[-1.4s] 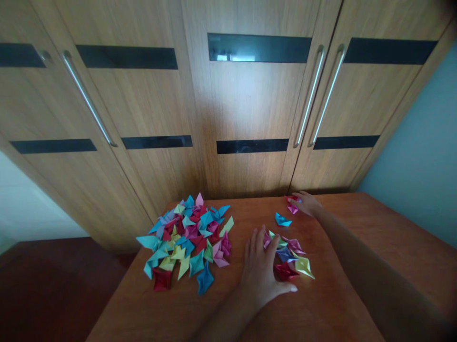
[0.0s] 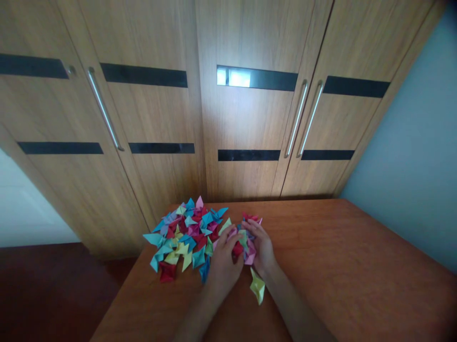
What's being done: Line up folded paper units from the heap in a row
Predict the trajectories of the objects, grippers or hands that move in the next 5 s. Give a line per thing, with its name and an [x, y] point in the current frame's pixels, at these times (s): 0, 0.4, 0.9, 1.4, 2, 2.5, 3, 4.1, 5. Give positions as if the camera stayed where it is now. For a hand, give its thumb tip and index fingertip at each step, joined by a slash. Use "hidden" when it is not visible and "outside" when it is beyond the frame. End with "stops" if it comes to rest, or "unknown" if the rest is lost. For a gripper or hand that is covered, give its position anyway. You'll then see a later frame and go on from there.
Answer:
red folded paper unit: [238, 250] [182, 280] [178, 292] stops
left hand: [238, 252]/[245, 236] [193, 272]/[195, 254] [278, 329]/[267, 278] [245, 288]/[255, 281] [216, 242]/[225, 232] [224, 257]/[234, 249] [257, 288]/[265, 290] [252, 275]/[261, 280] [253, 275]/[261, 280]
right hand: [248, 227]/[248, 221] [242, 217]/[239, 213] [240, 225]/[241, 223] [235, 243]/[234, 241] [229, 209]/[223, 211] [240, 232]/[239, 229] [243, 239]/[238, 236] [246, 241]/[237, 238] [246, 243]/[239, 244]

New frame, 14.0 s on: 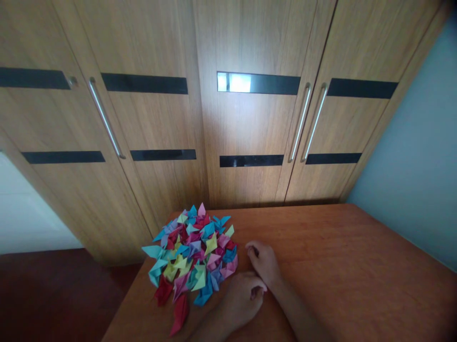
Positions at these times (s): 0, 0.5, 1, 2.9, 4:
red folded paper unit: [180, 313] [180, 313] [180, 313] [185, 310] [258, 277]
left hand: [259, 290]/[268, 295] [259, 287]/[269, 290] [258, 288]/[268, 288] [185, 326]/[183, 313] [251, 281]/[255, 279]
right hand: [252, 249]/[244, 249] [260, 245]/[254, 245] [260, 249]/[254, 248] [261, 266]/[255, 266] [263, 262]/[261, 268]

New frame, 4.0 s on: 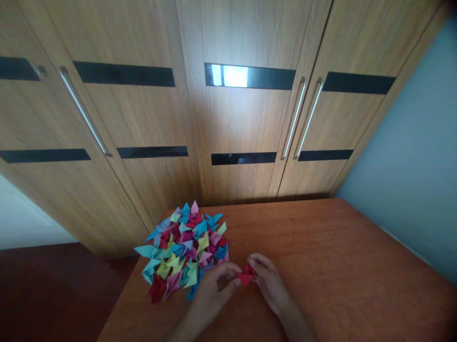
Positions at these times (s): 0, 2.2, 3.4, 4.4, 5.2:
red folded paper unit: [246, 276] [239, 210] stops
blue folded paper unit: [193, 291] [193, 291] [193, 291] [218, 277] [243, 260]
left hand: [239, 280]/[243, 278] [240, 213]/[238, 209] [188, 301]/[190, 292] [208, 282]/[213, 277] [234, 268]/[238, 268]
right hand: [252, 261]/[250, 266] [255, 257]/[248, 256] [247, 267]/[241, 268] [227, 273]/[224, 271] [250, 249]/[243, 254]

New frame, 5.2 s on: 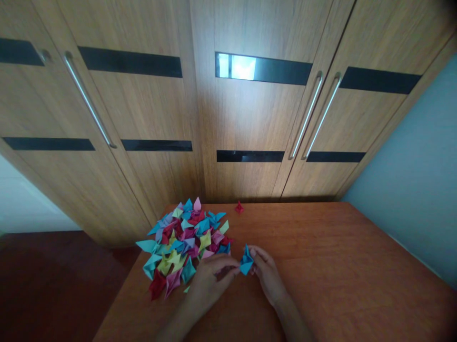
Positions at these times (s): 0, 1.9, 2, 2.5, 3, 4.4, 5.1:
blue folded paper unit: [246, 261] hidden [248, 205] stops
light green folded paper unit: [187, 289] [187, 289] [187, 289] [187, 289] [187, 289] [229, 270] [245, 265]
right hand: [253, 250]/[245, 254] [249, 255]/[243, 256] [249, 255]/[242, 256] [248, 257]/[241, 259] [247, 260]/[242, 263] [238, 267]/[237, 265] [252, 255]/[246, 258]

